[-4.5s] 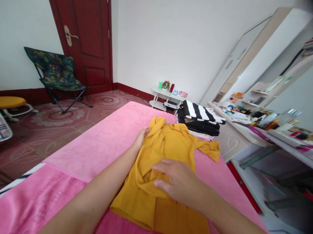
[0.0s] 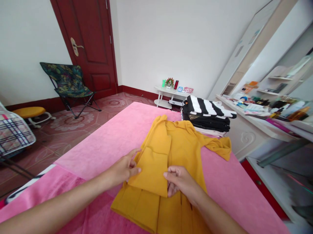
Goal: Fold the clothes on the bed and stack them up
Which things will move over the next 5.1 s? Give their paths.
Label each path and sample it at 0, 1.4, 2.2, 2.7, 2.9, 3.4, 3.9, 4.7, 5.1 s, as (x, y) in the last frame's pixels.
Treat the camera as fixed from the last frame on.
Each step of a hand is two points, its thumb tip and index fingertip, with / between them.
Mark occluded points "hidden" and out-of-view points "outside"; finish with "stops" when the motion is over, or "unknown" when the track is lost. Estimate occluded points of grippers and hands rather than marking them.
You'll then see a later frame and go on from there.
mustard yellow dress: (169, 166) hidden (167, 168) (167, 167) (170, 167) (161, 156) (161, 156) (159, 149) (159, 147)
left hand: (143, 168)/(143, 150) (165, 150)/(169, 144) (159, 138)/(161, 135) unknown

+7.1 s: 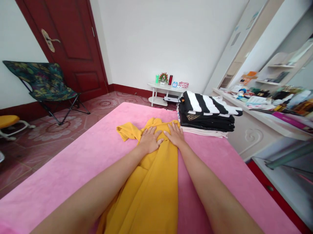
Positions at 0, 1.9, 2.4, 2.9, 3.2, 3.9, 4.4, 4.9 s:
mustard yellow dress: (153, 170) (145, 182) (145, 201) (144, 213) (141, 224) (145, 202) (150, 176) (148, 181)
left hand: (163, 139)/(161, 131) (111, 120)/(115, 121) (128, 179)/(134, 182) (127, 193)/(133, 196) (129, 226)/(134, 211) (149, 195)/(158, 188) (148, 157)/(150, 156) (141, 159)/(148, 156)
right hand: (165, 131)/(169, 124) (156, 163)/(159, 150) (176, 154)/(174, 146) (163, 167)/(157, 151) (162, 173)/(149, 169) (173, 189)/(164, 187) (174, 125)/(172, 123) (164, 136)/(164, 129)

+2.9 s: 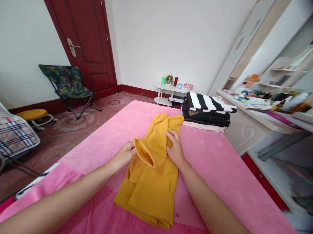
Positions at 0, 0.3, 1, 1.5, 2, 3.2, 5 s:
mustard yellow dress: (156, 166) (155, 166) (156, 159) (158, 152) (156, 158) (152, 165) (162, 158)
left hand: (147, 148)/(150, 153) (150, 159)/(152, 156) (160, 153)/(165, 151) (157, 137)/(159, 137) (152, 140)/(156, 138) (145, 170)/(152, 149) (154, 156)/(157, 160)
right hand: (168, 145)/(164, 134) (168, 145)/(159, 142) (175, 156)/(168, 155) (177, 117)/(176, 116) (169, 127)/(169, 122) (166, 181)/(157, 180) (178, 162)/(170, 160)

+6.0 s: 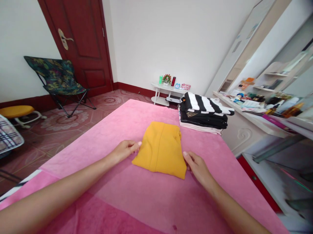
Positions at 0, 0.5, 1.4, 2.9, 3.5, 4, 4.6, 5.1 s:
mustard yellow dress: (161, 150) (161, 152) (161, 150) (167, 132) (167, 131) (168, 131) (166, 134) (167, 133)
left hand: (142, 145)/(138, 152) (136, 162)/(133, 164) (157, 128)/(154, 122) (159, 142)/(159, 140) (159, 139)/(152, 129) (150, 140)/(155, 136) (160, 143)/(159, 142) (155, 138)/(155, 131)
right hand: (183, 155)/(183, 160) (184, 171)/(189, 182) (170, 131)/(179, 127) (172, 145)/(167, 137) (173, 136)/(170, 137) (169, 147)/(167, 147) (168, 133)/(170, 125) (175, 132)/(184, 129)

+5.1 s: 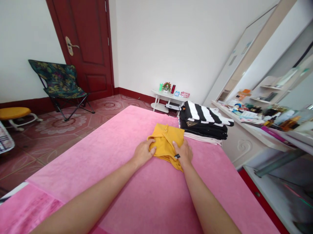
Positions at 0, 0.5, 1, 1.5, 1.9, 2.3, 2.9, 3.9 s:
mustard yellow dress: (166, 143) (163, 139) (167, 149) (192, 181) (209, 147) (208, 150) stops
left hand: (154, 148)/(154, 140) (165, 175)/(171, 162) (152, 149)/(155, 144) (150, 148)/(153, 142) (151, 148)/(154, 143) (151, 149)/(155, 147) (152, 152)/(155, 152) (151, 151)/(154, 152)
right hand: (175, 142)/(184, 139) (151, 144)/(161, 134) (165, 153)/(166, 140) (202, 196)/(192, 171) (222, 156)/(206, 140) (191, 155)/(194, 146) (194, 156)/(195, 147) (203, 152)/(207, 146)

